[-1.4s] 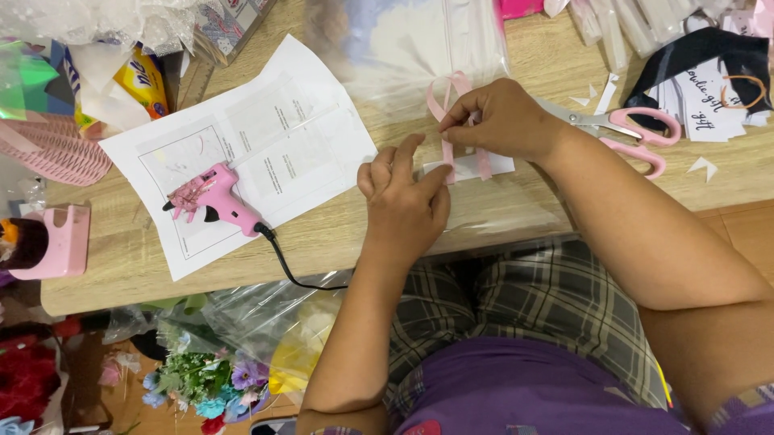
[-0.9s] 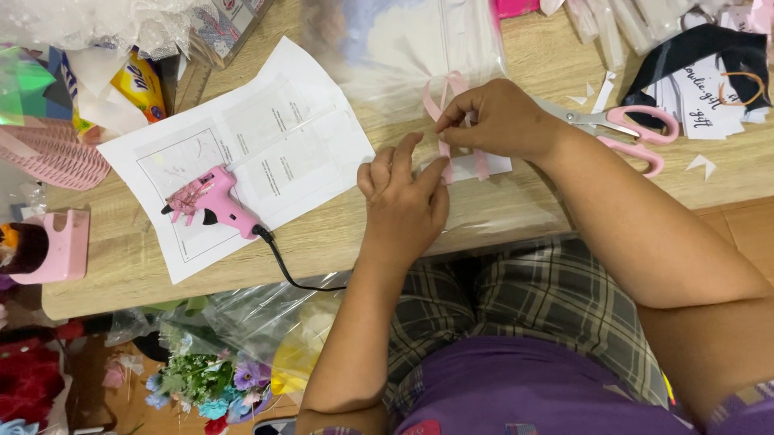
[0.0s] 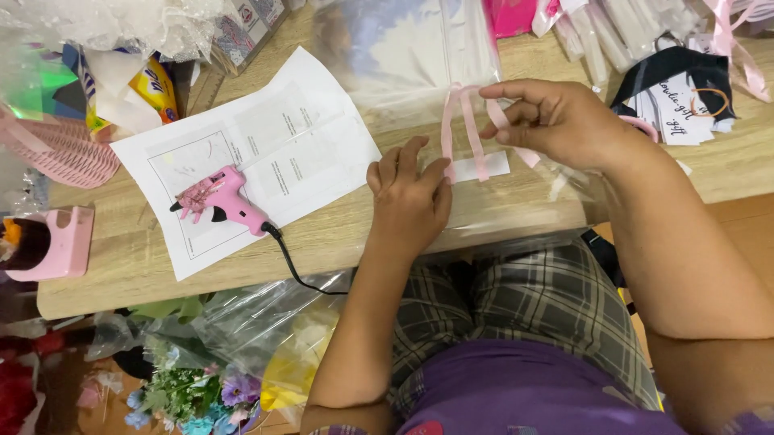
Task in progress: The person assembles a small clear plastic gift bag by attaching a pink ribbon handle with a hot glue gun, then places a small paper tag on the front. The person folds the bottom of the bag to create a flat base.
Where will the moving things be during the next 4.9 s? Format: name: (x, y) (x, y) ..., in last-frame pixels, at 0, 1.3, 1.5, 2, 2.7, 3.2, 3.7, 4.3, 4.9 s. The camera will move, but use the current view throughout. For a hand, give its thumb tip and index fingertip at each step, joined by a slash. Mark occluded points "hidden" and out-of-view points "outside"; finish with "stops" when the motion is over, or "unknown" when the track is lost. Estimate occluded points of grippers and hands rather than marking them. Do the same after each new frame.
clear plastic gift bag: (493, 203) (482, 213) (483, 213) (485, 212) (470, 214) stops
pink ribbon handle: (472, 94) (466, 108) stops
left hand: (442, 181)/(448, 168) (447, 184)/(448, 171) (446, 184)/(448, 171) (446, 184)/(448, 172) (443, 183)/(447, 168) (443, 182)/(447, 169) (455, 184)/(452, 161) (465, 189)/(449, 158) (469, 191)/(448, 160)
right hand: (498, 138)/(481, 96) (482, 144)/(487, 132) (482, 141)/(486, 130) (485, 147)/(481, 136) (465, 208)/(495, 155) (455, 235)/(484, 161) (456, 238)/(488, 157) (457, 237)/(484, 159) (445, 239)/(481, 157)

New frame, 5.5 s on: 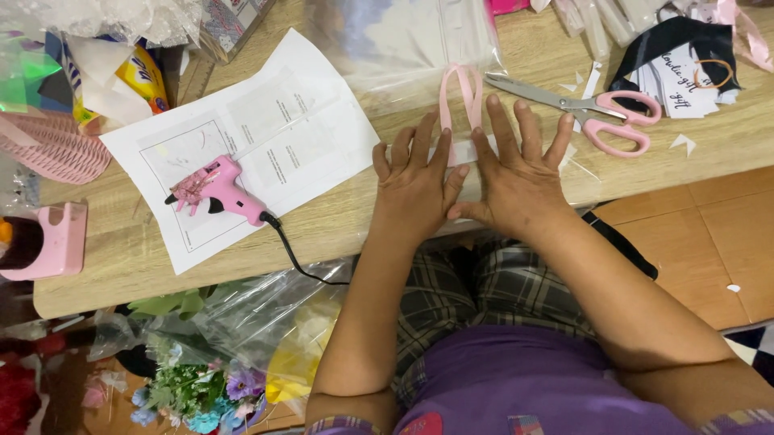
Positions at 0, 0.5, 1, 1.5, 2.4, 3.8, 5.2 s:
clear plastic gift bag: (470, 187) (470, 187) (470, 187) (470, 187) (498, 201) (499, 206) (488, 200)
pink ribbon handle: (460, 86) (461, 86) (461, 87) (461, 110) (461, 110) (455, 163) (454, 120)
left hand: (468, 168)/(446, 133) (467, 167)/(445, 133) (468, 169)/(445, 137) (429, 160)/(440, 126) (433, 190)/(409, 146) (407, 188)/(421, 191) (422, 184)/(421, 182)
right hand: (441, 217)/(478, 131) (443, 218)/(482, 129) (445, 218)/(482, 127) (461, 219)/(504, 112) (592, 151)/(641, 78) (577, 178)/(565, 185) (730, 105)/(750, 66)

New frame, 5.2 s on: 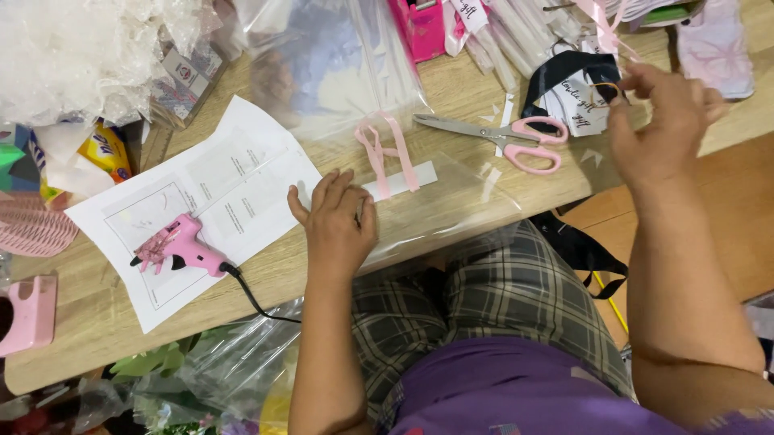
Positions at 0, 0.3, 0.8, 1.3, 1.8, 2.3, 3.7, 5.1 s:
black satin ribbon: (564, 68) (564, 68) (564, 68) (564, 68) (564, 68) (515, 70) (493, 80) (493, 80)
rubber-banded stack of paper tags: (605, 97) (605, 97) (605, 97) (605, 97) (605, 97) hidden (611, 88) (418, 133)
long pink ribbon strip: (605, 29) (605, 29) (605, 29) (605, 29) (605, 29) (605, 29) (608, 27) (398, 127)
left hand: (368, 202)/(368, 200) (369, 200)/(369, 198) (366, 201)/(367, 198) (365, 200)/(365, 197) (363, 201)/(363, 197) (361, 201)/(363, 198) (363, 201)/(364, 197) (415, 189)/(401, 174)
right hand: (615, 104)/(620, 70) (648, 117)/(646, 75) (634, 116)/(612, 66) (634, 93)/(626, 56) (616, 106)/(625, 52) (558, 72)/(549, 50) (639, 79)/(623, 80) (444, 114)/(433, 110)

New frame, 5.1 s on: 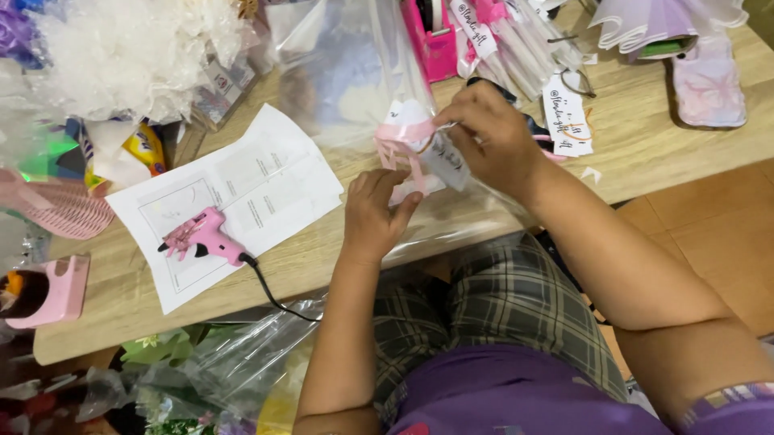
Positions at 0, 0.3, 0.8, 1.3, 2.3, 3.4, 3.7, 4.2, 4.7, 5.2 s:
rubber-banded stack of paper tags: (423, 139) (384, 162) (346, 157) (359, 154) (597, 73) (618, 101) stops
long pink ribbon strip: (405, 130) (365, 165) (346, 158) (301, 210) (293, 196) (321, 164) (476, 45) (496, 41) stops
white Kanya Kraft n' Love tag: hidden hidden (426, 144) (579, 111) hidden hidden hidden (451, 156) (428, 174) (425, 172)
left hand: (419, 193)/(407, 180) (397, 177)/(386, 195) (353, 159)/(354, 157) (361, 161)/(359, 174) (369, 168)/(365, 148) (301, 188)/(273, 171) (306, 186)/(281, 167) (392, 202)/(382, 178) (395, 189)/(392, 200) (407, 199)/(400, 199)
right hand: (449, 125)/(439, 120) (404, 152)/(394, 156) (469, 153)/(460, 161) (574, 100)/(577, 94) (596, 74)/(606, 78) (368, 156)/(378, 160) (527, 29)/(544, 36) (457, 150)/(465, 104) (418, 178)/(422, 189) (412, 181)/(420, 193)

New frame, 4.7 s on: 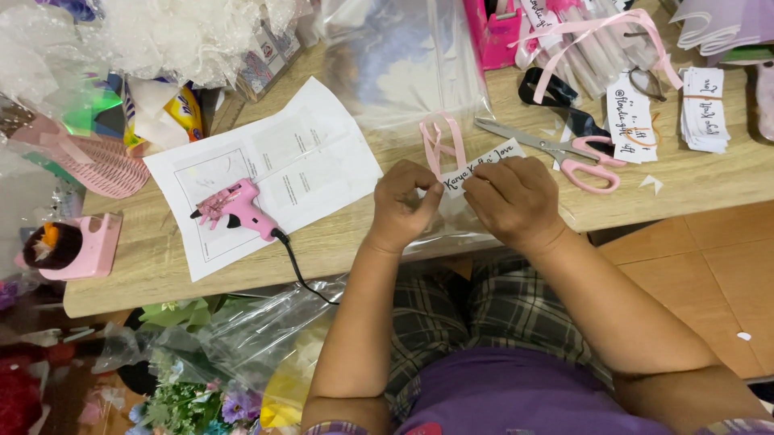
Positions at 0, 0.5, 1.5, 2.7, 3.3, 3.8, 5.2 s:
white Kanya Kraft n' Love tag: (481, 168) (479, 165) (455, 173) stops
left hand: (444, 180)/(439, 191) (453, 192)/(445, 192) (409, 172)/(422, 168) (492, 231)/(445, 189) (497, 230)/(437, 186) (499, 237)/(439, 191) (490, 234)/(453, 181)
right hand: (471, 171)/(474, 183) (468, 174)/(473, 188) (479, 184)/(472, 184) (473, 180)/(467, 182) (474, 177)/(465, 177) (476, 184)/(464, 183) (500, 176)/(483, 164)

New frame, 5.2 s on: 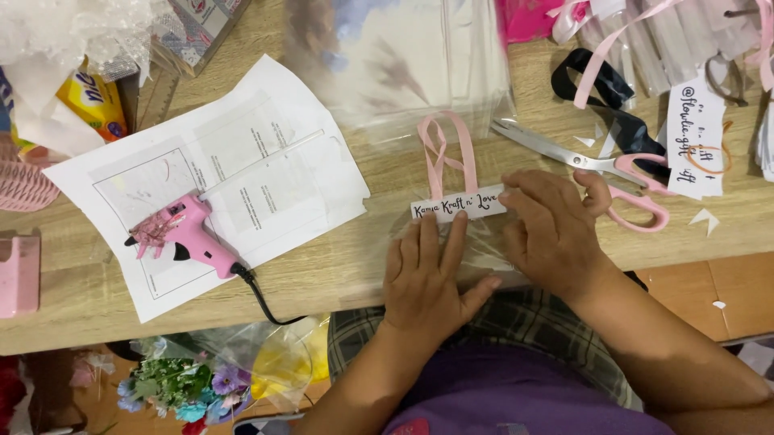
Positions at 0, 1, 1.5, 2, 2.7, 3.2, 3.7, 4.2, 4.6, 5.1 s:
white Kanya Kraft n' Love tag: (458, 205) (451, 174) (459, 183) (460, 178) (460, 180) (461, 179) (462, 181) (459, 187) (457, 188) (471, 188)
piece of clear tape: hidden hidden hidden hidden hidden outside outside (484, 80) (483, 201) (484, 195)
left hand: (504, 282)/(461, 211) (509, 238)/(476, 176) (518, 257)/(481, 180) (524, 257)/(479, 183) (524, 256)/(479, 185) (524, 257)/(480, 185) (522, 258)/(481, 186) (521, 258)/(480, 188) (482, 231)/(465, 186) (480, 225)/(473, 207)
right hand: (523, 208)/(503, 196) (564, 153)/(574, 122) outside/(666, 23) outside outside outside outside (499, 57)/(492, 74) (491, 224)/(482, 216) (491, 219)/(482, 209)

